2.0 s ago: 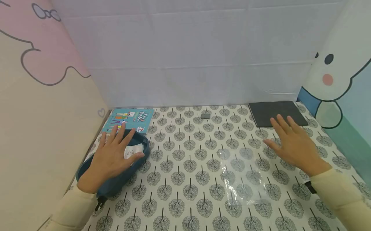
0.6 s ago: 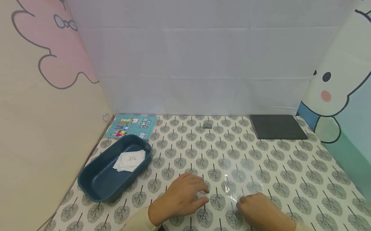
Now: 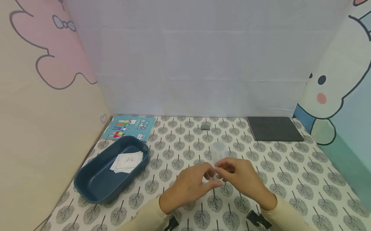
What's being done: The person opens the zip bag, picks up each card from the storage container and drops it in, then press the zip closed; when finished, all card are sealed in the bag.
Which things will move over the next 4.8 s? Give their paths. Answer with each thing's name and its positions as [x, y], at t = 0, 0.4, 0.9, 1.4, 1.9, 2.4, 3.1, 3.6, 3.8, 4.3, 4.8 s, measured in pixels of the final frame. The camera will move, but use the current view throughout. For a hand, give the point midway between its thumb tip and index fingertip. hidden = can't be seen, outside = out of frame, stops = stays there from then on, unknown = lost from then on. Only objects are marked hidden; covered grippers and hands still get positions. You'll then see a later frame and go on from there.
clear plastic zip bag: [219, 158] [214, 150] [208, 146] [208, 154] [209, 160] [213, 154] [214, 154] [211, 166] [212, 178] [214, 173] [212, 169]
left hand: [217, 180] [214, 174] [208, 168] [196, 165] [208, 163] [202, 161] [206, 152] [212, 160] [208, 164] [206, 163] [206, 174]
right hand: [214, 170] [211, 164] [209, 158] [217, 160] [211, 157] [225, 161] [215, 174] [215, 176] [213, 177] [216, 169] [214, 171]

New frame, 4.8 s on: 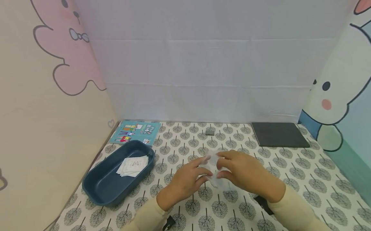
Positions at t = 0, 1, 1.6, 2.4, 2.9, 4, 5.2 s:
clear plastic zip bag: [216, 173] [230, 188] [226, 183] [223, 180] [222, 177] [228, 171] [237, 173]
left hand: [210, 177] [214, 186] [213, 191] [212, 176] [207, 176] [131, 164] [136, 168]
right hand: [218, 174] [225, 182] [220, 177] [216, 172] [215, 170] [217, 163] [227, 162]

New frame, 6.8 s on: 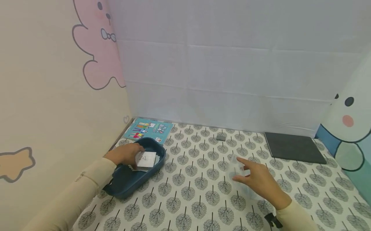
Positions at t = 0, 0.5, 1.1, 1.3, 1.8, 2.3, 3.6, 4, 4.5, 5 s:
clear plastic zip bag: [242, 178] [240, 178] [237, 177] [235, 178] [234, 178] [234, 179] [235, 180] [236, 179] [242, 178] [243, 177]
white paper card with a drawing: [146, 159] [146, 149] [187, 159] [196, 160] [212, 167] [217, 170] [237, 174] [240, 173] [247, 173] [249, 174]
left hand: [140, 161] [141, 150] [180, 160] [189, 163] [203, 169] [209, 173] [218, 182] [209, 174] [152, 152] [148, 156]
right hand: [233, 168] [232, 168] [229, 167] [227, 168] [226, 170] [224, 170] [224, 171] [227, 169] [235, 169] [237, 169]

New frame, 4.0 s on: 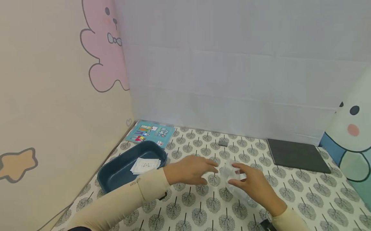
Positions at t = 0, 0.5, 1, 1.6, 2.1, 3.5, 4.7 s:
clear plastic zip bag: [238, 184] [243, 183] [244, 183] [245, 186] stops
white paper card with a drawing: [242, 178] [248, 178] stops
white paper card with a drawing: [147, 165] [147, 165] [147, 165] [147, 165] [152, 167] [148, 160] [185, 160]
left hand: [210, 178] [153, 155] [150, 158] [151, 163] [147, 168] [143, 162] [180, 160]
right hand: [229, 174] [236, 174] [239, 174] [239, 175] [239, 175] [237, 176] [236, 176]

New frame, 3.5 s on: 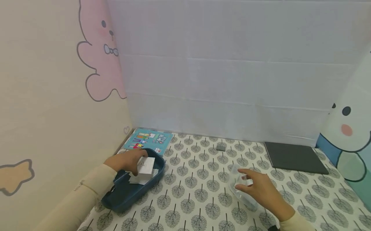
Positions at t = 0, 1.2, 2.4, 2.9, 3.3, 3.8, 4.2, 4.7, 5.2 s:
white paper card with a drawing: [146, 166] [183, 165] [227, 179] [234, 183] [243, 186] [242, 186] [242, 185] hidden hidden
left hand: [141, 168] [178, 165] [217, 179] [226, 184] [221, 185] [224, 190] [223, 191] [199, 174] [162, 161]

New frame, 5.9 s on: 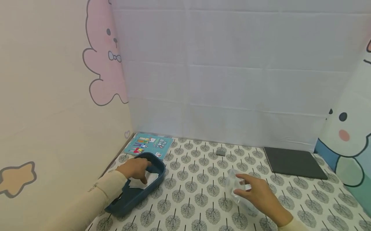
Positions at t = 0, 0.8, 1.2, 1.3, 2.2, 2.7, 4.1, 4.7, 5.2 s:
plain white paper card: [147, 180] [149, 179] [151, 178] [151, 177] [150, 170] [158, 165] [197, 171] [217, 178] [222, 182]
left hand: [148, 175] [144, 181] [144, 179] [144, 179] [145, 172] [156, 166] [195, 172] [212, 179] [216, 185]

